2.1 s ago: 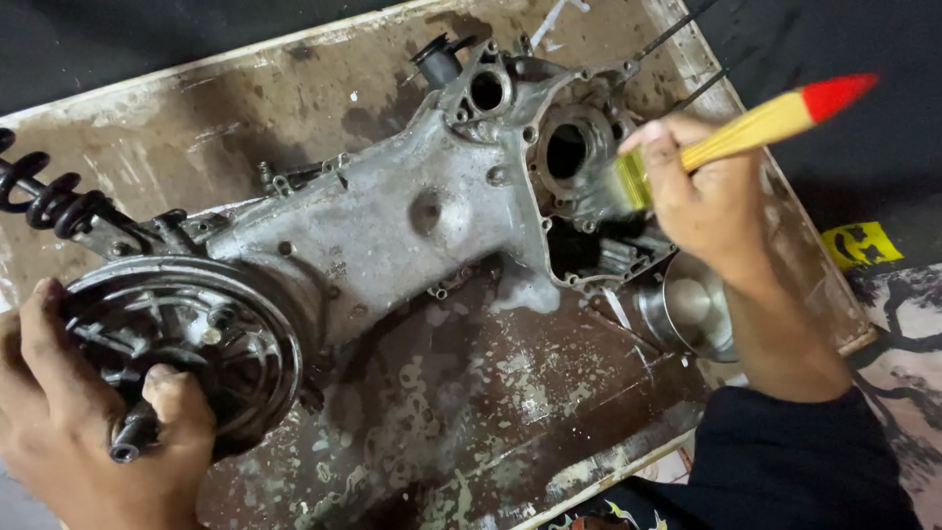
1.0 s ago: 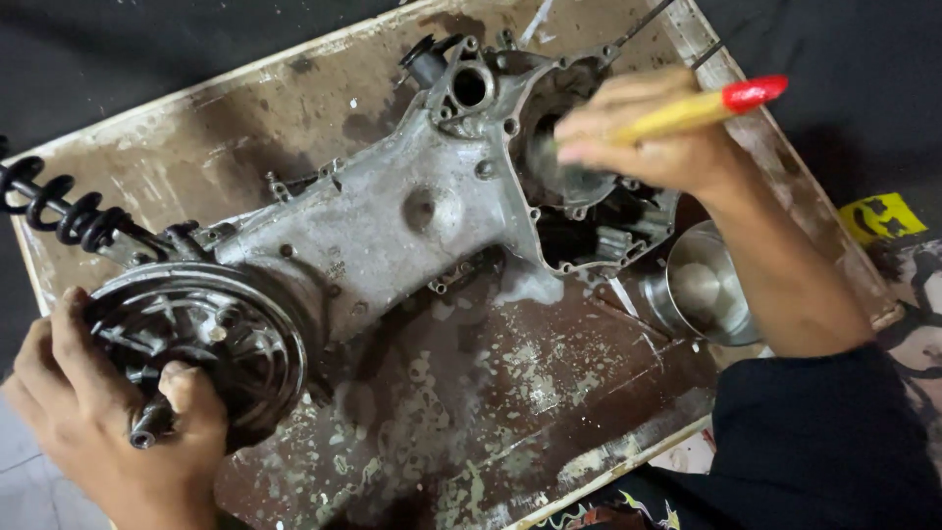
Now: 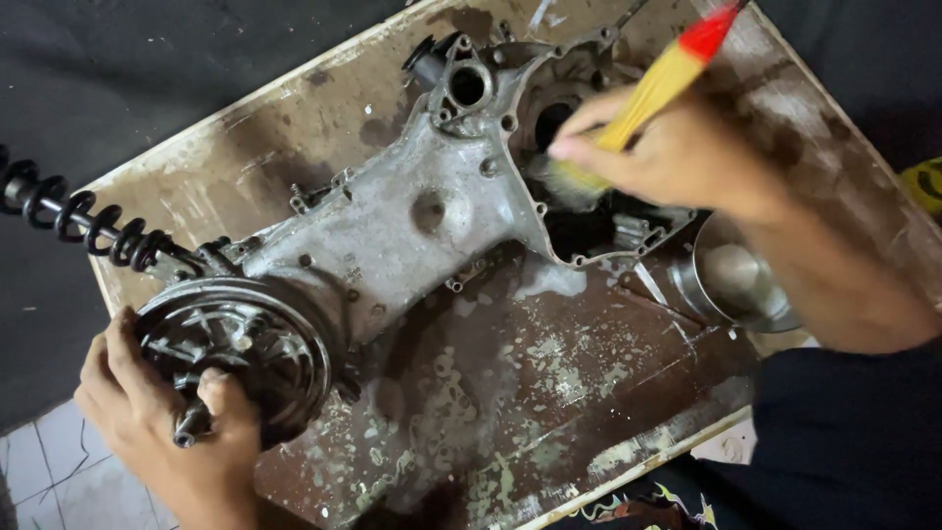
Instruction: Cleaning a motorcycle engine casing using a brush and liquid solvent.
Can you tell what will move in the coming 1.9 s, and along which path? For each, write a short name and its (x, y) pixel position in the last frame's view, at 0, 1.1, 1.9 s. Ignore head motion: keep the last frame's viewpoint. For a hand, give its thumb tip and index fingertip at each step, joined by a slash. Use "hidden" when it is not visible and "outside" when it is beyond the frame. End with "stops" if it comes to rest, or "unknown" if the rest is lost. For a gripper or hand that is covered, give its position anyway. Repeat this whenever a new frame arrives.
yellow paintbrush with red tip: (640, 103) (695, 40) (681, 72)
right hand: (564, 155)/(561, 152) (594, 82)/(591, 87) (606, 59)/(615, 56)

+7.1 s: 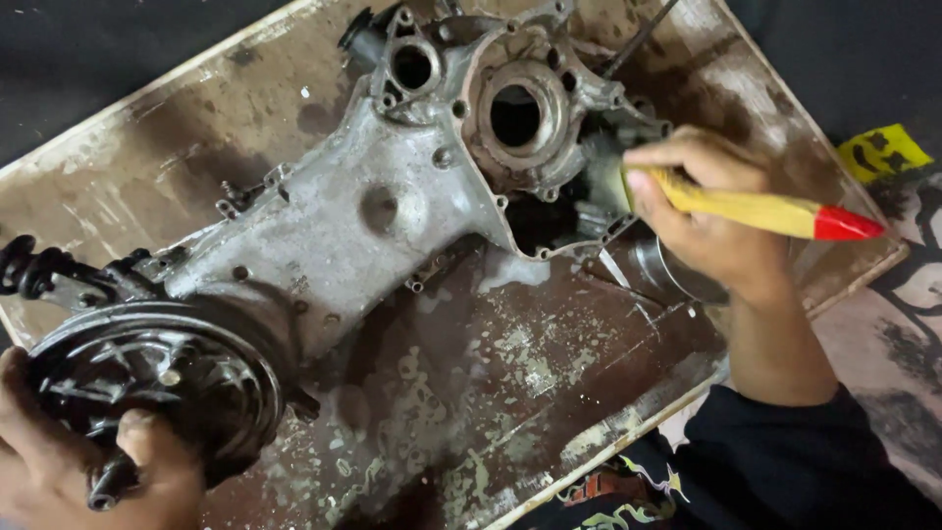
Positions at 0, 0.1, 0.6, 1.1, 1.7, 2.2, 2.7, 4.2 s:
yellow paintbrush with red tip: (724, 205) (749, 208) (639, 253) (662, 119) (670, 83) (641, 98) (648, 77) (587, 84)
left hand: (139, 420)/(12, 374) (138, 418)/(20, 379) (132, 423)/(24, 393) (125, 422)/(21, 398) (126, 427)/(13, 397) (138, 425)/(20, 394) (129, 433)/(3, 390) (118, 432)/outside
right hand: (631, 175)/(633, 168) (648, 178)/(645, 174) (545, 230)/(548, 213) (589, 155)/(586, 142) (579, 128)/(575, 118) (564, 154)/(561, 142) (555, 127)/(564, 146) (522, 93)/(515, 126)

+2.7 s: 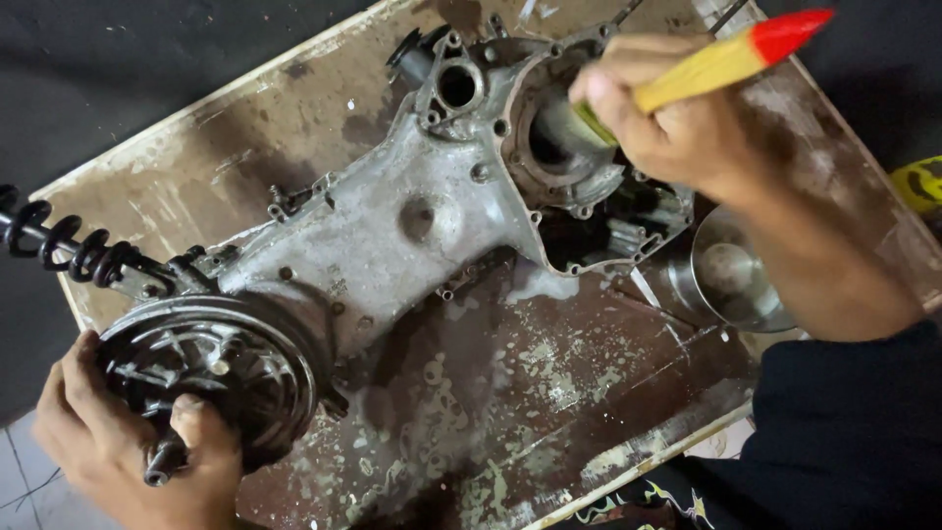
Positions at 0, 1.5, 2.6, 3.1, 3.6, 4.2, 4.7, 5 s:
yellow paintbrush with red tip: (677, 84) (616, 91) (651, 106) (650, 116) (671, 106) (625, 92) (649, 97) (652, 112)
right hand: (583, 132)/(593, 151) (552, 99)/(545, 130) (561, 186)/(555, 165) (571, 190)/(559, 168) (568, 141)/(569, 114) (550, 158)/(547, 138) (552, 173)/(546, 148) (548, 141)/(558, 129)

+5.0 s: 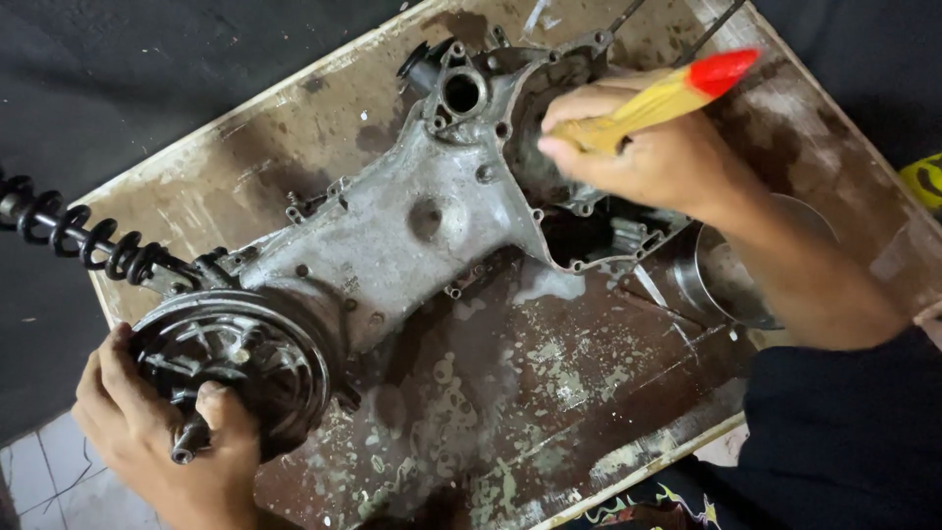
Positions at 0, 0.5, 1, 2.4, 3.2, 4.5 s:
yellow paintbrush with red tip: (642, 112) (591, 146) (651, 118) (572, 95) (800, 178) (788, 203)
left hand: (204, 379)/(119, 337) (210, 365)/(121, 336) (212, 376)/(123, 338) (199, 383)/(112, 347) (484, 367)/(444, 325) (683, 281)/(675, 204)
right hand: (544, 143)/(554, 131) (535, 179)/(538, 170) (541, 145)/(570, 156) (557, 154)/(605, 179) (748, 181)/(706, 176) (748, 207)/(735, 201)

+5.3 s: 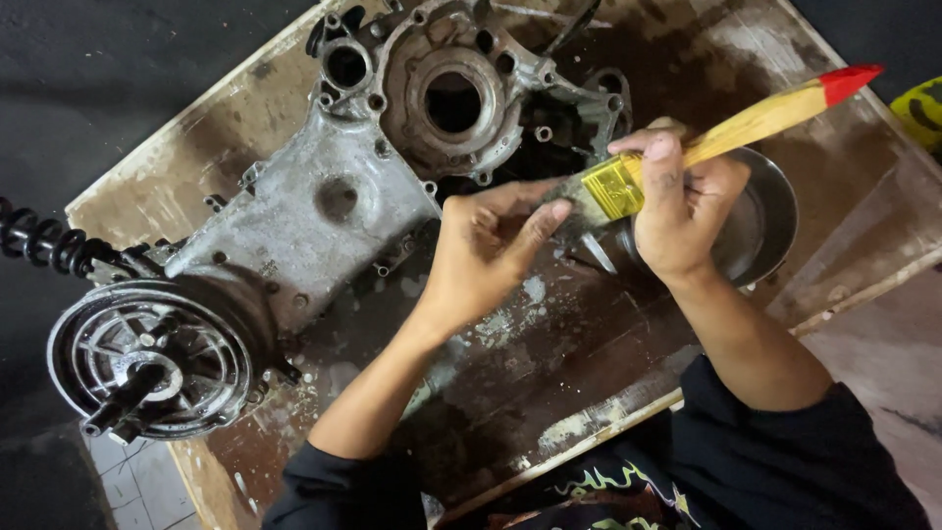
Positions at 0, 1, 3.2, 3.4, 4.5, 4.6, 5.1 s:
yellow paintbrush with red tip: (717, 141) (712, 216) (904, 142) (899, 133) (500, 93) (502, 64) (491, 114)
right hand: (662, 148)/(636, 182) (680, 242)/(686, 236) (896, 162)/(891, 159) (891, 113)/(882, 107) (473, 140)/(472, 115) (455, 117)/(463, 100) (447, 150)/(461, 132)

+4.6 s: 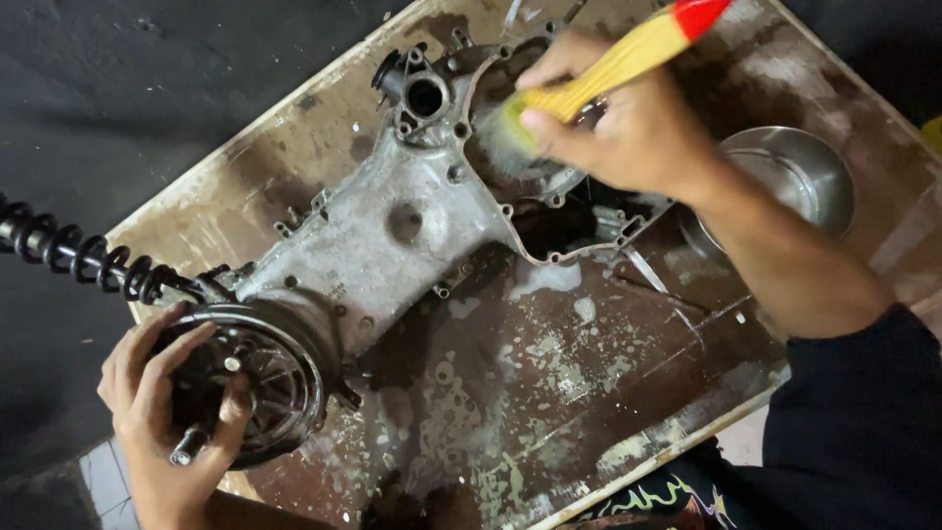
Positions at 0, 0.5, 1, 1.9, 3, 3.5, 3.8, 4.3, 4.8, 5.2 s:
yellow paintbrush with red tip: (606, 75) (592, 124) (595, 76) (607, 112) (784, 61) (864, 171) (855, 202) stops
thin dark scraping stick: (661, 293) (661, 293) (661, 293) (661, 293) (661, 293) (661, 293) (661, 293) (624, 251) (579, 200) (537, 151)
right hand: (527, 129)/(535, 112) (516, 162)/(531, 144) (532, 157)/(539, 141) (509, 131)/(525, 119) (649, 92)/(656, 71) (811, 197)/(862, 177) (713, 256)/(735, 226) (693, 281)/(685, 264) (519, 175)/(533, 155) (516, 177)/(545, 165)

